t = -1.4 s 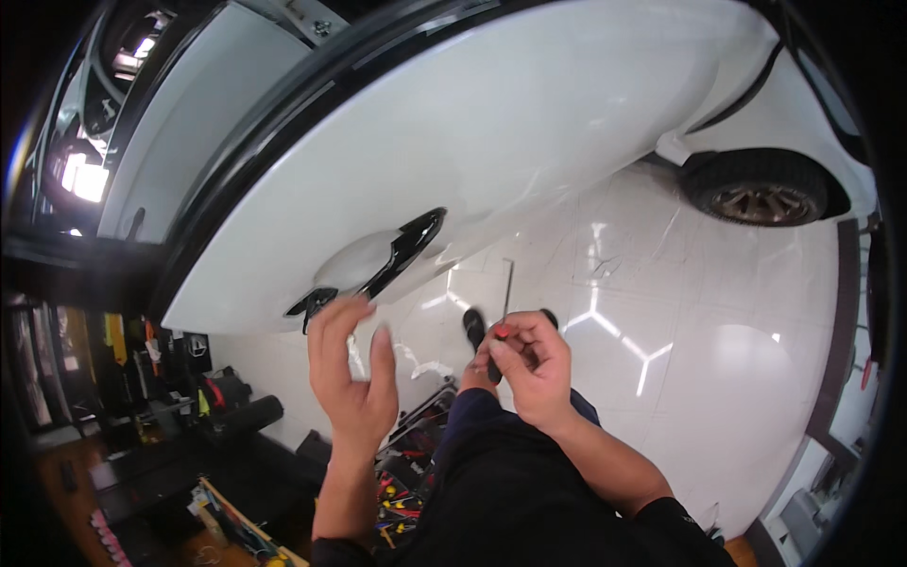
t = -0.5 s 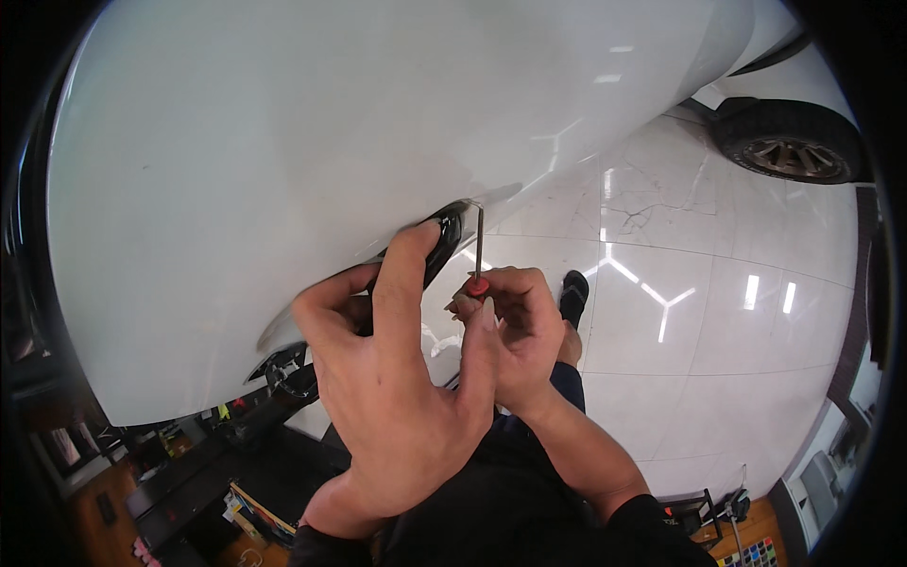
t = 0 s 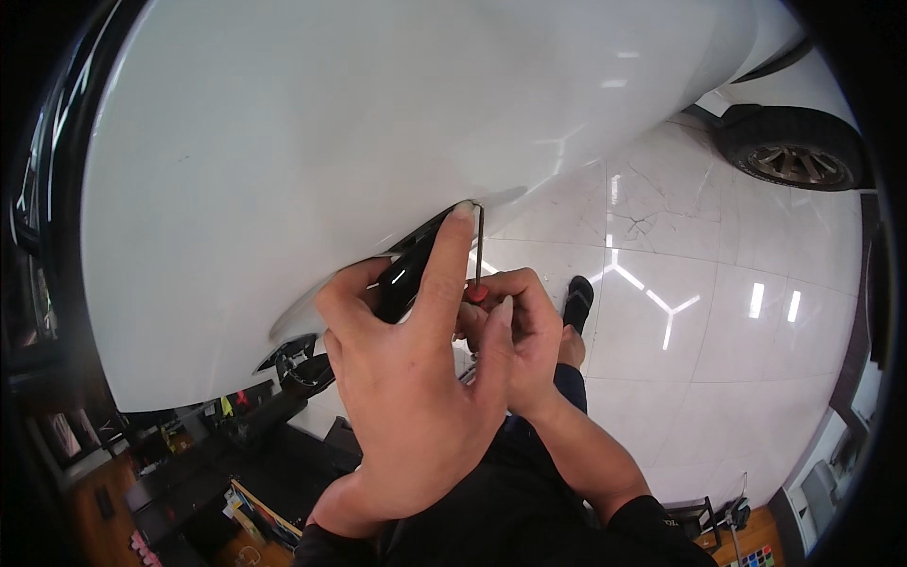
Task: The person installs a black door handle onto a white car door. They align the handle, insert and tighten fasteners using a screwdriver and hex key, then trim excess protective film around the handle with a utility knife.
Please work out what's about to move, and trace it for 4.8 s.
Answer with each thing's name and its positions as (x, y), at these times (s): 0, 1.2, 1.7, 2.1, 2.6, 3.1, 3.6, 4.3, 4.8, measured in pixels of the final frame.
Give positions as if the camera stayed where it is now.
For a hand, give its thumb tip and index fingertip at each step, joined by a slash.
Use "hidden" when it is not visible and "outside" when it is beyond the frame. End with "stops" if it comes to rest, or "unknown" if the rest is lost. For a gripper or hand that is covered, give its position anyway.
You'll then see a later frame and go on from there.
red and black hook pick tool: (478, 291) (485, 299) (483, 295) (490, 294) (485, 296) (500, 289) (530, 248) stops
black car door handle: (393, 289) (388, 291) (387, 293) (385, 291) (382, 296) (382, 298) stops
left hand: (477, 321)/(458, 222) (460, 319)/(436, 226) (457, 317)/(414, 242) (455, 312)/(411, 239) (452, 331)/(427, 232) (452, 337)/(430, 238) (452, 344)/(430, 239) (447, 351)/(421, 246) (449, 351)/(422, 244)
right hand: (466, 312)/(473, 289) (473, 315)/(486, 293) (471, 311)/(485, 289) (479, 312)/(491, 290) (475, 312)/(483, 290) (497, 308)/(500, 289) (536, 267)/(529, 239) (534, 270)/(532, 239) (535, 261)/(527, 235)

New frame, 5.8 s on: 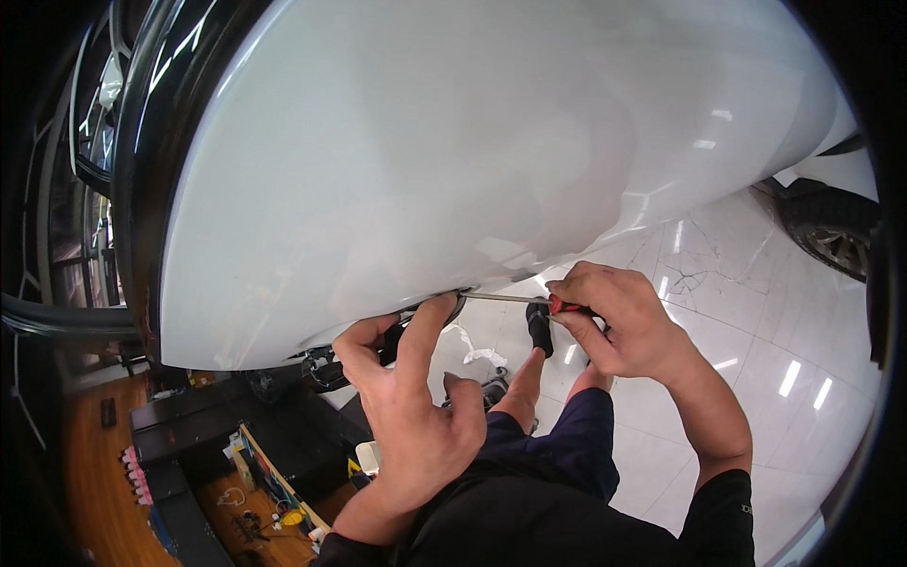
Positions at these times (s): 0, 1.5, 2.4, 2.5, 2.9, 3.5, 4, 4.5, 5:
red and black hook pick tool: (553, 302) (551, 305) (555, 316) (554, 316) (557, 305) (564, 303) (563, 316) (565, 319) (558, 312)
left hand: (442, 384)/(440, 299) (431, 390)/(444, 304) (425, 396)/(442, 312) (424, 398)/(442, 315) (426, 398)/(442, 313) (430, 386)/(445, 303) (428, 384)/(439, 304) stops
right hand: (559, 319)/(556, 297) (560, 321)/(560, 303) (565, 328)/(557, 305) (564, 328)/(555, 305) (568, 320)/(570, 305) (582, 319)/(579, 301) (574, 332)/(568, 308) (574, 333)/(567, 309) (571, 325)/(559, 302)

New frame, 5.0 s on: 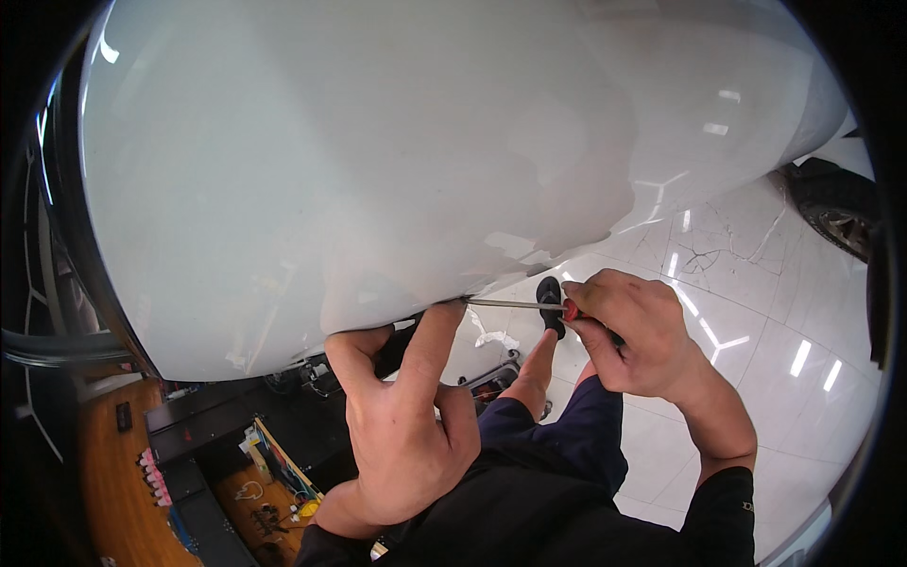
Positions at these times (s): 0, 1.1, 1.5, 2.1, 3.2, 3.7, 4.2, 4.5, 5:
red and black hook pick tool: (568, 308) (568, 324) (556, 322) (560, 314) (583, 315) (568, 312) (590, 287) (604, 263) (626, 259)
black car door handle: (394, 350) (395, 350) (393, 351) (390, 351) (394, 356) (398, 358) (381, 361) (396, 341) (408, 317)
left hand: (424, 393)/(438, 305) (427, 392)/(444, 308) (425, 394)/(445, 306) (423, 396)/(454, 312) (430, 398)/(460, 315) (432, 402)/(458, 317) (465, 366)/(465, 295) (478, 340)/(468, 275) (481, 323)/(454, 281)
right hand: (582, 321)/(570, 298) (576, 336)/(573, 311) (559, 333)/(560, 309) (566, 330)/(563, 305) (579, 327)/(579, 309) (569, 324)/(570, 305) (585, 304)/(592, 293) (609, 283)/(625, 280) (622, 278)/(640, 267)

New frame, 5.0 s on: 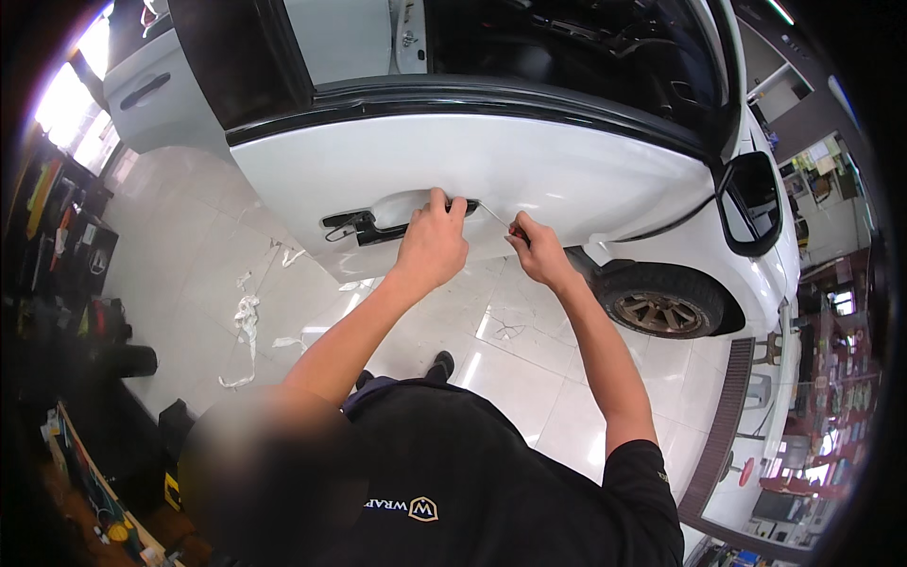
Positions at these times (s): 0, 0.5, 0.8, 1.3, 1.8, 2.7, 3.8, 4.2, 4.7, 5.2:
red and black hook pick tool: (513, 230) (519, 228) (502, 205) (499, 231) (498, 242) (490, 240) (502, 240) (501, 238) (494, 237) (511, 246)
black car door handle: (410, 228) (418, 230) (408, 231) (409, 232) (426, 228) stops
left hand: (453, 237)/(455, 210) (458, 239)/(462, 209) (454, 236)/(455, 207) (453, 239)/(460, 207) (454, 247)/(466, 209) (453, 255)/(469, 210) stops
right hand: (509, 238)/(518, 233) (512, 232)/(519, 230) (494, 212)/(500, 211) (492, 235)/(489, 230) (499, 249)/(498, 242) (491, 245)/(489, 239) (504, 246)/(501, 238) (503, 244)/(501, 236) (495, 244)/(493, 234) (509, 252)/(504, 241)

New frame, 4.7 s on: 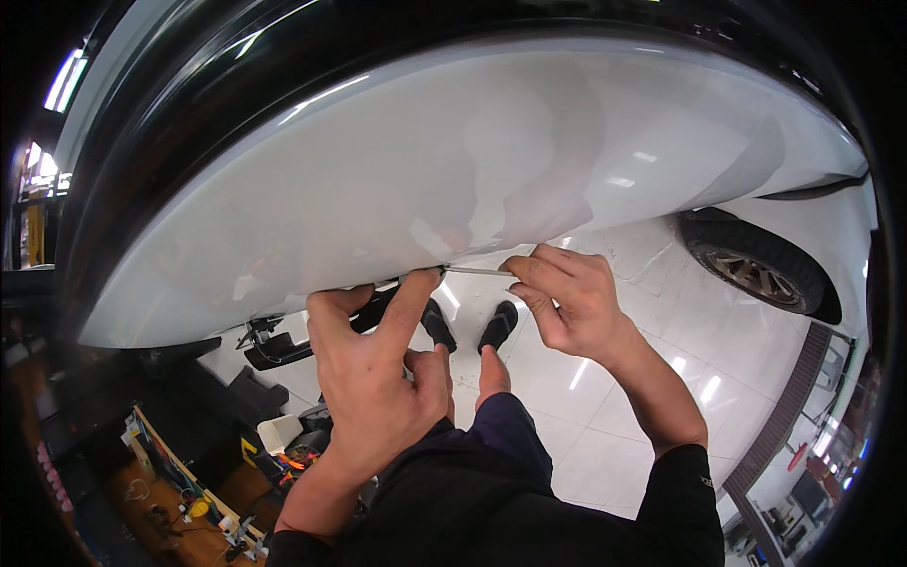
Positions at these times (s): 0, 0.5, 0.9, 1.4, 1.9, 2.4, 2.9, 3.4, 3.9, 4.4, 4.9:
red and black hook pick tool: (513, 275) (544, 293) (562, 315) (517, 282) (505, 279) (508, 304) (507, 310) (509, 319) (510, 322) (507, 321) (500, 326)
left hand: (402, 357)/(422, 275) (419, 352)/(427, 276) (416, 349)/(428, 271) (414, 333)/(439, 259) (424, 325)/(439, 259) (426, 329)/(442, 263) (415, 330)/(430, 264) stops
right hand: (516, 286)/(511, 271) (541, 305)/(531, 286) (519, 310)/(515, 291) (478, 263)/(487, 255) (479, 257)/(486, 250) (490, 260)/(484, 254) (485, 265)/(479, 254) (485, 267)/(475, 264) (480, 268)/(475, 263) stops

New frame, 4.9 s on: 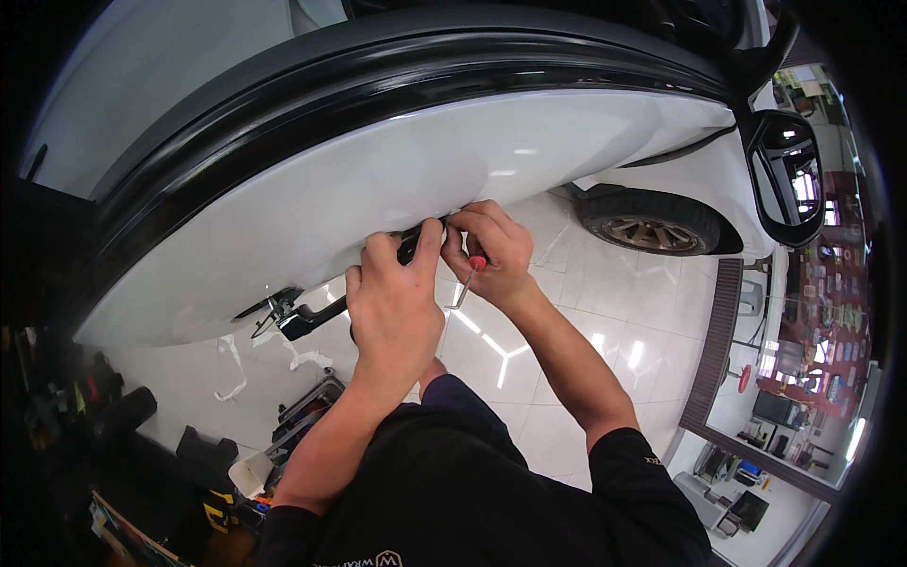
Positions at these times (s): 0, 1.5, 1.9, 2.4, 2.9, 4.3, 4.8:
red and black hook pick tool: (478, 264) (485, 251) (487, 255) (484, 224) (482, 233) (479, 264) (497, 284)
right hand: (451, 229)/(452, 221) (456, 228)/(456, 217) (456, 226)/(457, 217) (459, 222)/(464, 223) (460, 218)/(465, 213) (446, 232)/(450, 230) (459, 262)/(465, 255)

